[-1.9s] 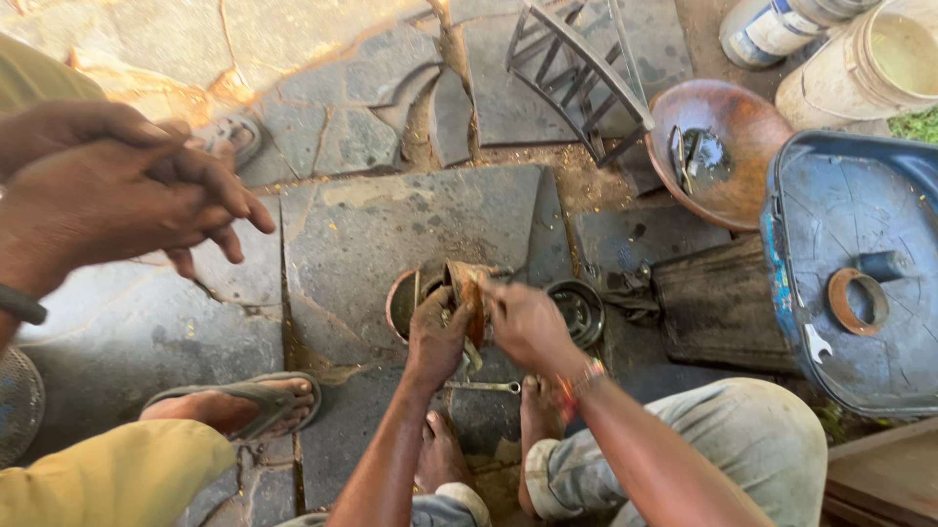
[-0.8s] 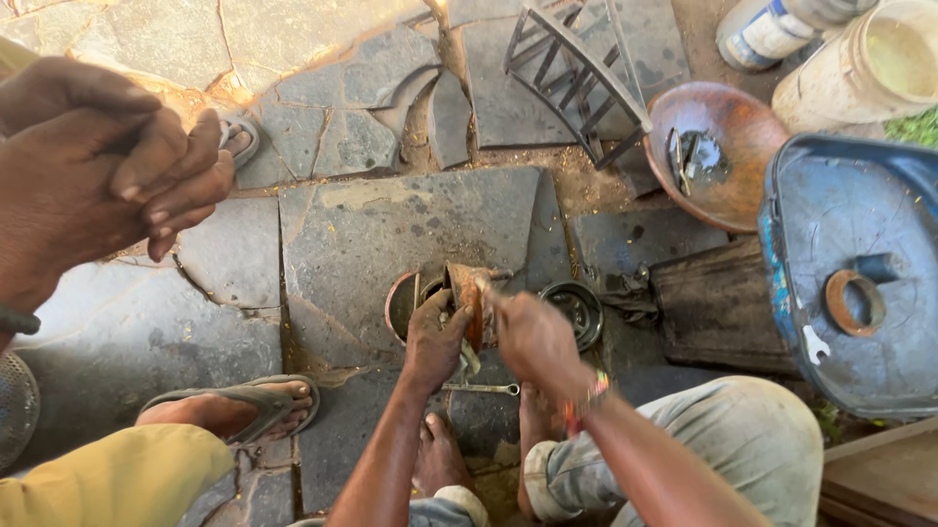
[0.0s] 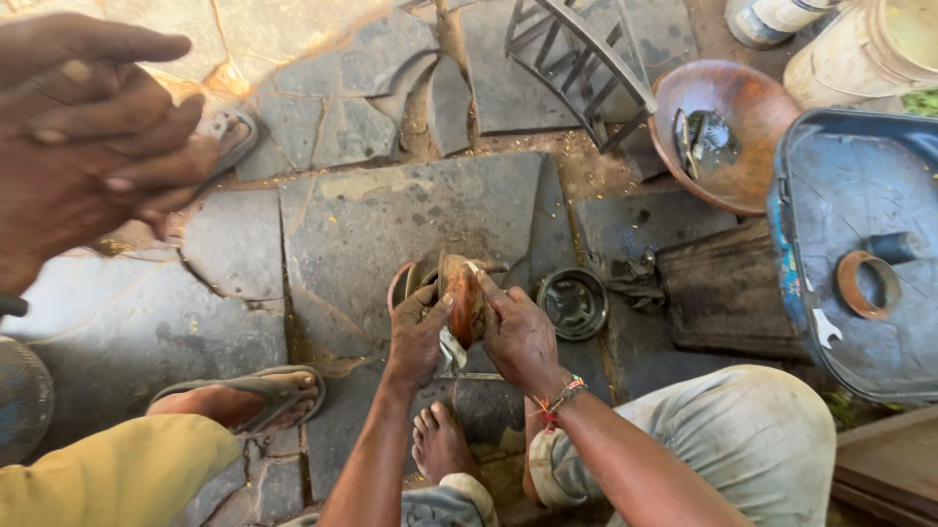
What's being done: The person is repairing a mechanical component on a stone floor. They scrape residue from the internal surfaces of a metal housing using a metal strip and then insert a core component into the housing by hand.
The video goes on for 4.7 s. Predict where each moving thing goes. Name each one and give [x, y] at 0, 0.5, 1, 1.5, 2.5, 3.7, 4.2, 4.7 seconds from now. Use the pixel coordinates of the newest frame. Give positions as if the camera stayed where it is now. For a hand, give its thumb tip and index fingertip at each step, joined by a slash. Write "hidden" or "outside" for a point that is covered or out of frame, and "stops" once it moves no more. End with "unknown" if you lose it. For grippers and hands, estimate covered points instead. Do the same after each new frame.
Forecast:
rusty orange metal housing: [460, 296] [454, 301] [443, 301] [438, 307] [457, 288] [444, 299] [434, 302] [435, 304]
thin metal scraping strip: [475, 271] [480, 297] [455, 279] [438, 266] [415, 299] [446, 273] hidden hidden
left hand: [452, 296]/[460, 293] [438, 300]/[449, 294] [419, 298]/[436, 291] [462, 343]/[441, 285] [469, 333]/[462, 304] [464, 336]/[445, 279] [464, 338]/[445, 284] [461, 338]/[446, 287]
right hand: [493, 321]/[486, 287] [499, 325]/[488, 293] [479, 317]/[462, 291] [454, 280]/[436, 266] [457, 318]/[435, 293] [444, 277]/[442, 269] [442, 280]/[436, 274] [459, 303]/[438, 284]

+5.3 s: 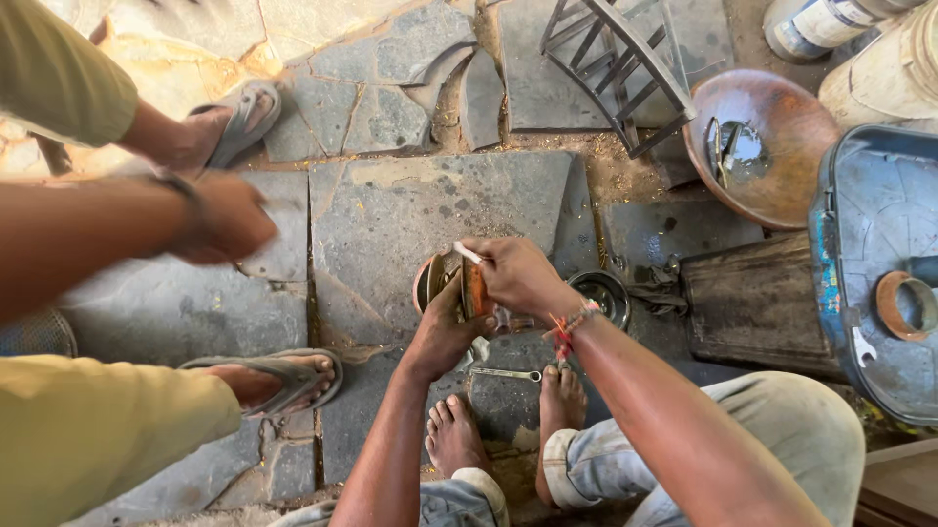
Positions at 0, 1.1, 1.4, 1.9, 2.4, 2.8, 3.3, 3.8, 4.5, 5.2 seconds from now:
rusty orange metal housing: [469, 287] [460, 273] [448, 282] [451, 279] [451, 281] [453, 283] [424, 292] [440, 281] [455, 286] [443, 276]
thin metal scraping strip: [469, 253] [444, 286] hidden hidden hidden [437, 331] [611, 201] [538, 224] [580, 251] [484, 250]
left hand: [491, 322]/[479, 270] [467, 298]/[469, 284] [474, 316]/[461, 282] [466, 320]/[455, 287] [435, 291]/[445, 287] [430, 285]/[421, 272] [402, 308]/[387, 309] [427, 288]/[390, 274] [439, 274]/[436, 281] [402, 269]/[414, 269]
right hand: [475, 264]/[454, 242] [465, 301]/[453, 292] [457, 274]/[442, 251] [471, 285]/[446, 272] [477, 320]/[458, 303] [499, 345]/[468, 336] [621, 233]/[603, 208] [522, 243]/[509, 220] [585, 276]/[572, 269] [482, 254]/[484, 278]

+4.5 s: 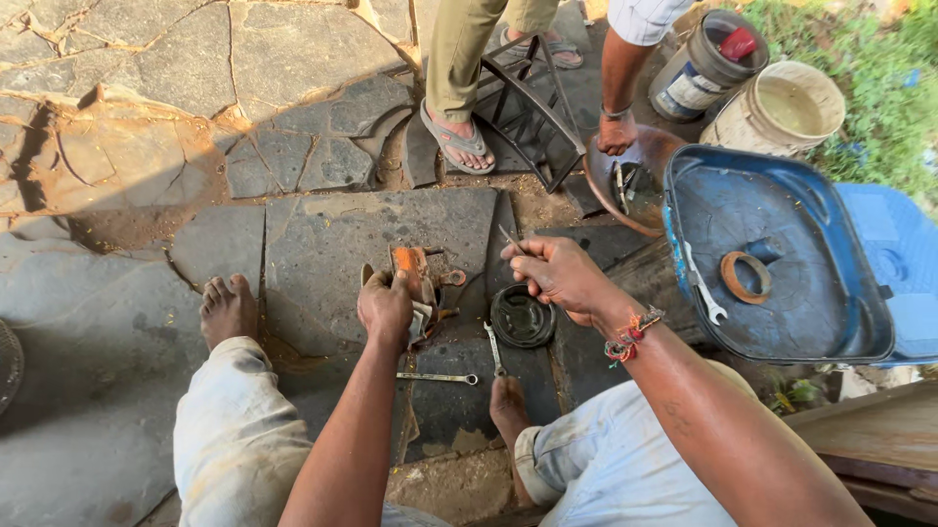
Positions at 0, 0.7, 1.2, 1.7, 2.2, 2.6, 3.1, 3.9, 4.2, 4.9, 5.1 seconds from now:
rusty orange metal housing: [416, 285] [406, 280] [425, 275] [425, 285] [425, 282] [424, 275] [430, 273] [428, 281] [425, 279] [430, 279] [425, 271]
thin metal scraping strip: [513, 243] [442, 260] [458, 276] [459, 295] [446, 307] [458, 268] [464, 304] hidden hidden hidden hidden
left hand: [403, 273]/[400, 282] [370, 272]/[381, 273] [403, 283]/[400, 287] [416, 296]/[405, 292] [403, 305]/[386, 292] [422, 294]/[387, 253] [423, 297]/[397, 245] [414, 293]/[404, 239] [411, 287]/[404, 235] [423, 302]/[418, 246] [414, 258]/[402, 234]
right hand: [516, 261]/[508, 259] [440, 262]/[442, 285] [442, 281]/[460, 285] [449, 301]/[466, 294] [430, 330]/[447, 298] [465, 274]/[460, 275] [475, 299]/[473, 296] [466, 284]/[466, 289] [474, 291]/[462, 288] [479, 306]/[464, 299] [466, 274]/[462, 275]

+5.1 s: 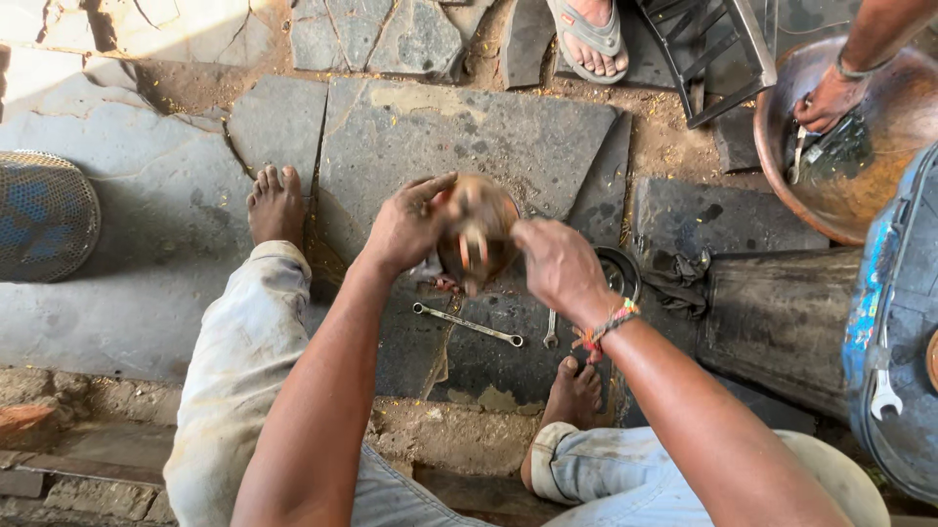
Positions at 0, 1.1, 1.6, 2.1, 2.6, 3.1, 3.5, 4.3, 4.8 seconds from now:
thin metal scraping strip: hidden [515, 231] [507, 249] [498, 267] [516, 239] [503, 263] [513, 251] [509, 262] [508, 268]
left hand: [462, 214]/[453, 175] [460, 176]/[457, 166] [461, 170]/[455, 159] [461, 173]/[454, 164] [460, 172]/[457, 163] [461, 172]/[457, 162] [474, 178]/[454, 162] stops
right hand: [529, 243]/[523, 243] [530, 232]/[533, 241] [510, 236]/[511, 242] [508, 258]/[505, 254] [518, 248]/[514, 256] [521, 263]/[520, 267] [530, 277]/[525, 259] [530, 241]/[535, 254] [520, 280]/[520, 274]

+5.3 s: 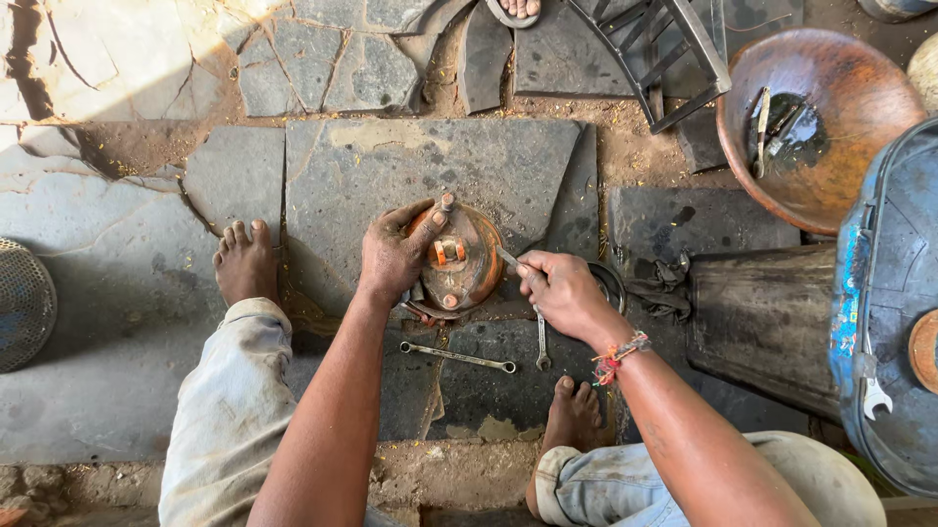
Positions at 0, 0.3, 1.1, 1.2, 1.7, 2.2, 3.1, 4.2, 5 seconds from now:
thin metal scraping strip: [509, 258] [498, 276] [490, 286] [488, 285] [471, 317] [475, 309] [480, 295] [486, 285] [492, 260]
left hand: [445, 215]/[428, 203] [445, 216]/[429, 204] [443, 214]/[426, 201] [442, 213]/[426, 201] [443, 216]/[426, 203] [445, 217]/[430, 204] [453, 219]/[442, 207] [458, 227]/[441, 211] [462, 230]/[434, 214]
right hand: [520, 270]/[520, 276] [506, 275]/[509, 286] [497, 294]/[500, 302] [492, 291]/[496, 304] [489, 313]/[487, 319] [500, 281]/[499, 287] [489, 302]/[496, 302] [496, 268]/[515, 281] [500, 277]/[504, 280]

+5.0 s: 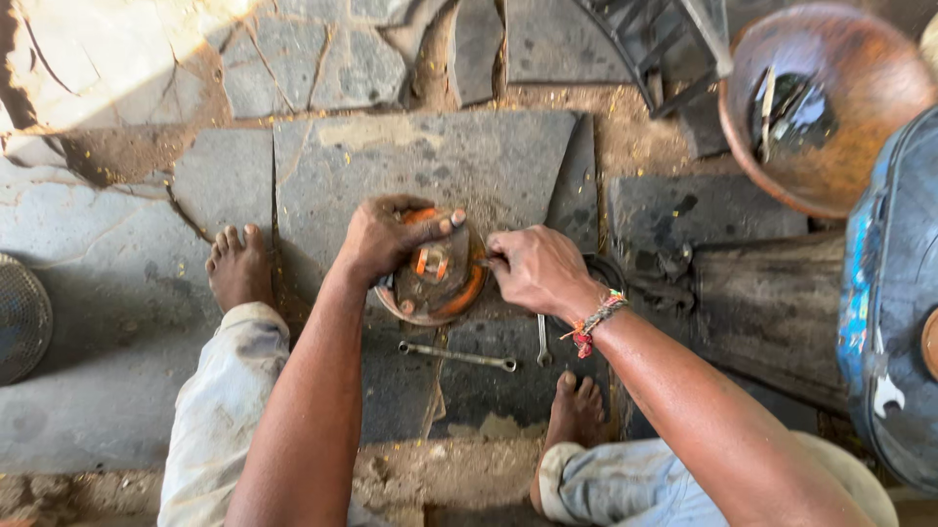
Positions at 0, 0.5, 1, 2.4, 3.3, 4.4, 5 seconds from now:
thin metal scraping strip: [487, 259] [471, 293] [472, 294] hidden [475, 274] [469, 291] hidden
left hand: [452, 231]/[424, 214] [450, 230]/[427, 212] [446, 230]/[423, 212] [450, 257]/[435, 216] [440, 267]/[432, 207] [436, 260]/[430, 198] [436, 256]/[428, 197]
right hand: [495, 276]/[500, 279] [484, 296]/[482, 299] [487, 298]/[484, 300] [493, 260]/[484, 252] [486, 278]/[481, 274] [473, 276]/[469, 280] [473, 276]/[470, 286]

